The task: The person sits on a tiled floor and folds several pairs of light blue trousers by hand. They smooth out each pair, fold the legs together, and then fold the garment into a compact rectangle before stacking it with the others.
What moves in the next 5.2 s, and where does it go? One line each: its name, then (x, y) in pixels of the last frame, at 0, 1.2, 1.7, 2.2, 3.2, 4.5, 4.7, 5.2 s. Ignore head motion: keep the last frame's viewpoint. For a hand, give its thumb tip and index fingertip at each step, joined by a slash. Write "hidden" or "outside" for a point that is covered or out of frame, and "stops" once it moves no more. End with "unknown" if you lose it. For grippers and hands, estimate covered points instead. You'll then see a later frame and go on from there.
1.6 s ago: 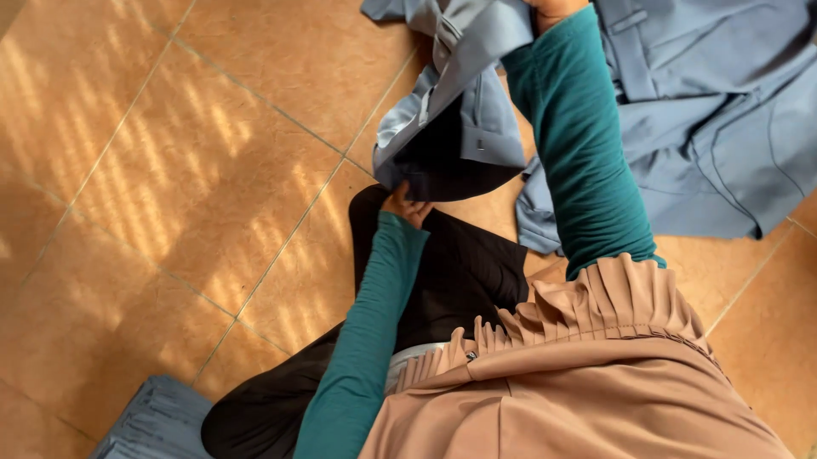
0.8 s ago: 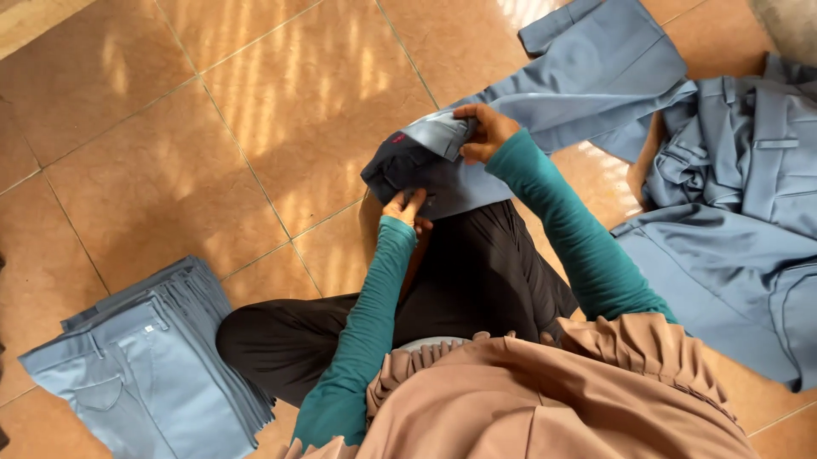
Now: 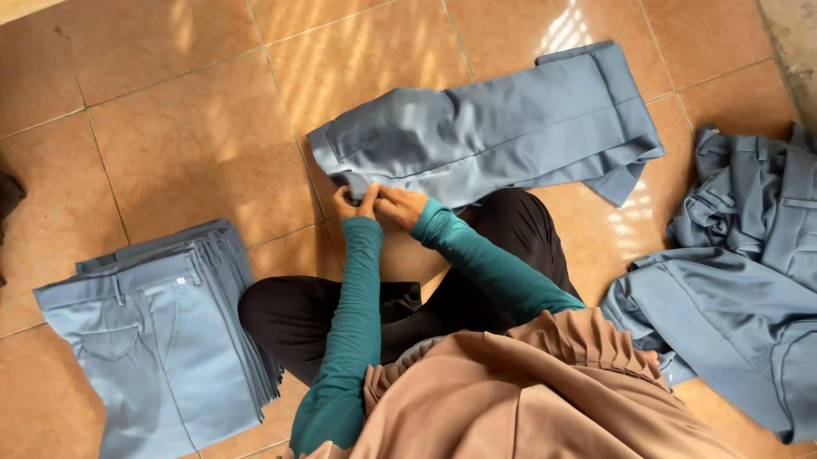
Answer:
light blue trousers: (485, 134) (419, 155) (353, 143) (307, 192) (315, 187) (359, 172) (375, 162) (329, 172)
left hand: (373, 182)/(349, 184) (352, 179)/(376, 188) (180, 143)/(195, 148) (215, 198)/(177, 211) (332, 250)/(315, 215) (400, 233)/(392, 221) (422, 218)/(410, 204) (423, 213)/(427, 224)
right hand: (386, 204)/(377, 202) (403, 206)/(406, 210) (454, 134)/(456, 137) (422, 211)/(422, 204) (456, 195)/(470, 176) (523, 137)/(562, 100) (525, 110)/(571, 55) (348, 152)/(349, 109)

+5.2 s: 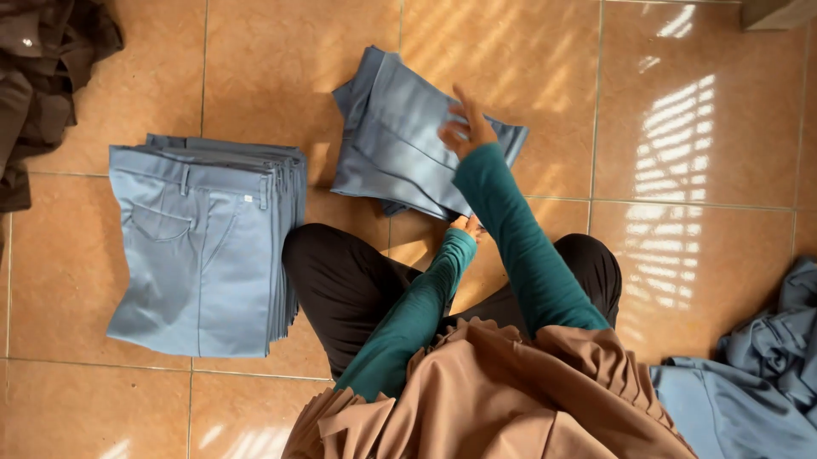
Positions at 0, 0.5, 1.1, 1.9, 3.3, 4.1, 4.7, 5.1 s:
light blue trousers: (411, 140) (428, 144) (485, 159) (445, 80) (452, 146) (470, 156) (465, 167) (387, 168)
left hand: (477, 214)/(475, 226) (512, 218)/(508, 219) (444, 170)/(456, 187) (330, 28)/(320, 40) (430, 204)/(432, 178) (438, 227)/(432, 234) (422, 205)/(400, 200) (395, 174)/(374, 155)
right hand: (446, 131)/(465, 89) (495, 170)/(507, 171) (594, 177)/(591, 180) (578, 126)/(565, 117) (583, 213)/(599, 195) (445, 227)/(463, 195) (466, 256)/(472, 206) (454, 237)/(448, 228)

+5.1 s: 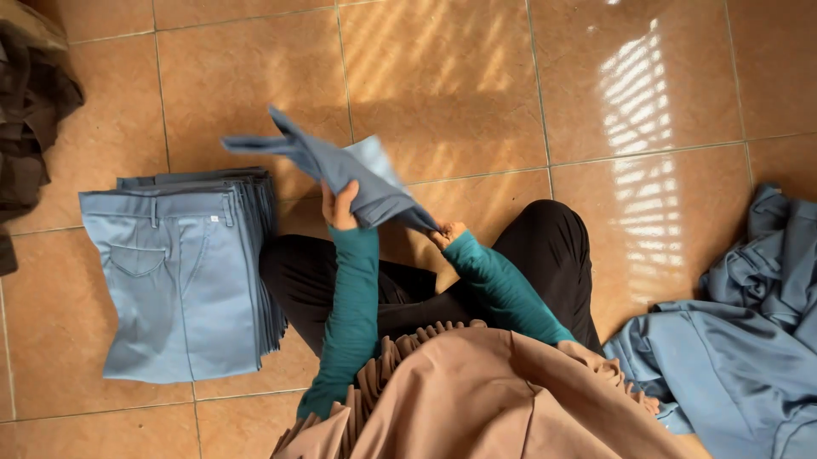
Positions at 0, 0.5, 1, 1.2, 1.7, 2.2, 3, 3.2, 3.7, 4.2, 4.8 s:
light blue trousers: (351, 176) (404, 157) (401, 167) (413, 191) (425, 199) (169, 234) (186, 282) (164, 293) (188, 281) stops
left hand: (353, 179)/(332, 165) (431, 213)/(436, 238) (414, 220)/(397, 239) (419, 240)/(406, 255) (391, 237)/(382, 225) (186, 319)/(166, 309) (189, 363)/(145, 390) (208, 298)/(170, 292) (247, 250)/(211, 237) (300, 218)/(274, 190) (375, 197)/(359, 175)
right hand: (429, 231)/(422, 224) (440, 230)/(454, 223) (436, 233)/(440, 225) (447, 196)/(453, 210) (481, 145)/(490, 142) (256, 139)/(273, 124) (263, 219)/(268, 187) (246, 217)/(225, 194) (252, 243)/(220, 222) (305, 207)/(288, 179) (382, 197)/(382, 167)

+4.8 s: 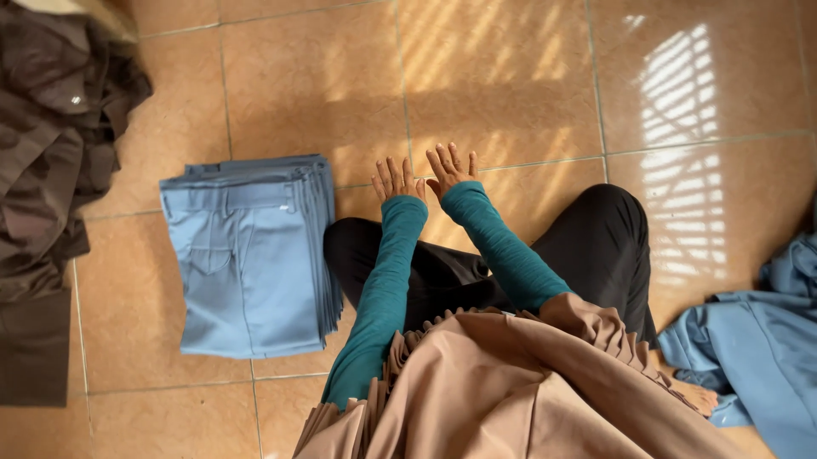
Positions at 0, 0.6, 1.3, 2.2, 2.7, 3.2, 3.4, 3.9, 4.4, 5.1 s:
light blue trousers: (753, 363) (753, 363) (753, 363) outside outside outside outside outside outside outside
left hand: (423, 180)/(407, 159) (560, 166)/(557, 137) (696, 265)/(713, 248) (734, 234)/(698, 233) (781, 237)/(789, 183) (697, 210)/(695, 200) (659, 209)/(651, 197) (668, 211)/(674, 187) (623, 201)/(625, 180) (682, 218)/(708, 202)
right hand: (428, 181)/(429, 151) (561, 168)/(580, 141) (712, 260)/(750, 250) (672, 272)/(687, 256) outside outside (792, 162)/(799, 151) (766, 168)/(776, 156) (744, 222)/(743, 204) (711, 225)/(714, 231)

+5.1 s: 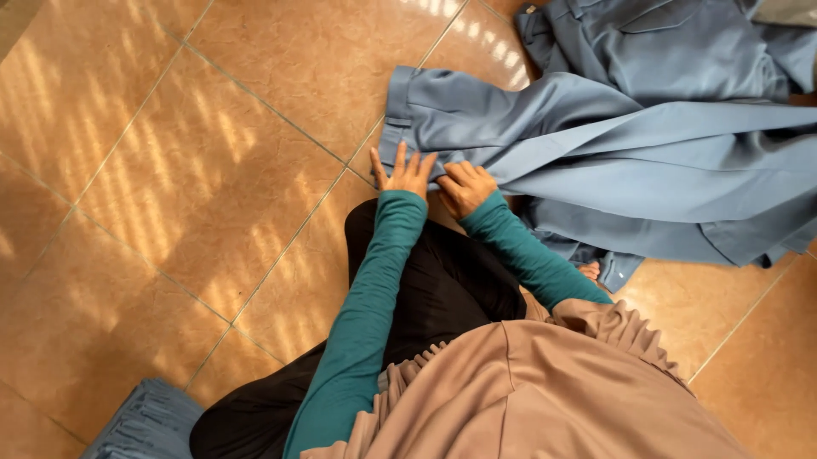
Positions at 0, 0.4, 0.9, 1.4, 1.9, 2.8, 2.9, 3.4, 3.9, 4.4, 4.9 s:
light blue trousers: (613, 159) (574, 163) (404, 158) (254, 236) (224, 260) (210, 285) (192, 296) (205, 286) (203, 302) (211, 300) (219, 288)
left hand: (426, 186)/(430, 159) (349, 161)/(352, 157) (195, 235)/(196, 235) (225, 342)/(182, 328) (176, 316)/(171, 303) (143, 360)/(115, 358) (200, 313)/(188, 311) (194, 319)/(211, 322) (213, 351)/(232, 349) (237, 338)/(239, 346) (245, 327)/(248, 335)
right hand: (437, 187)/(446, 186) (477, 178)/(484, 178) (366, 180)/(357, 176) (263, 266)/(255, 262) (291, 243)/(285, 239) (329, 200)/(327, 198) (322, 191)/(327, 179) (308, 183)/(322, 172) (366, 206)/(354, 177) (341, 206)/(359, 179) (358, 185)/(369, 158)

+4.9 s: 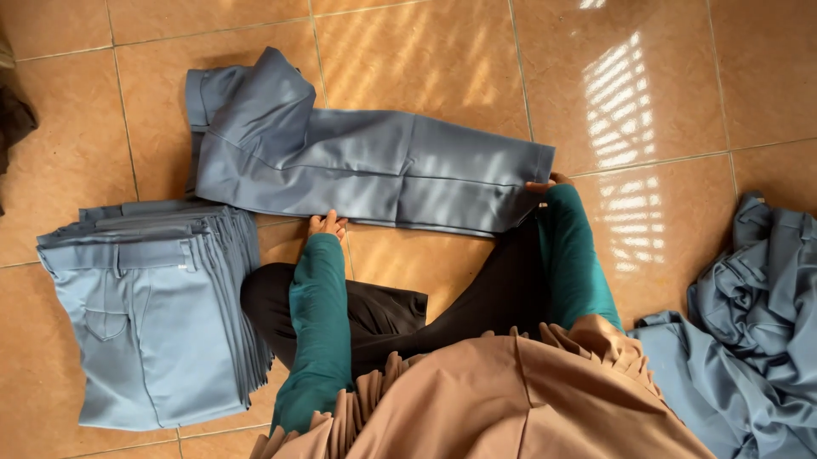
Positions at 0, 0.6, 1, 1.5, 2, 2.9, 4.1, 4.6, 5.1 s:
light blue trousers: (364, 163) (396, 164) (457, 146) (377, 142) (392, 139) (413, 153) (386, 161) (319, 178) (394, 152)
left hand: (334, 208)/(322, 214) (389, 228)/(366, 220) (482, 235)/(493, 188) (394, 192)/(404, 191) (411, 162)/(406, 173) (468, 232)/(451, 224) (336, 188)/(321, 211) (347, 168)/(314, 163) (430, 186)/(422, 179)
right hand: (524, 185)/(542, 173) (603, 169)/(613, 159) (705, 91)/(716, 65) (442, 134)/(450, 103) (528, 169)/(544, 159) (463, 142)/(471, 132) (414, 249)/(421, 212) (403, 259)/(390, 229) (436, 250)/(435, 231)

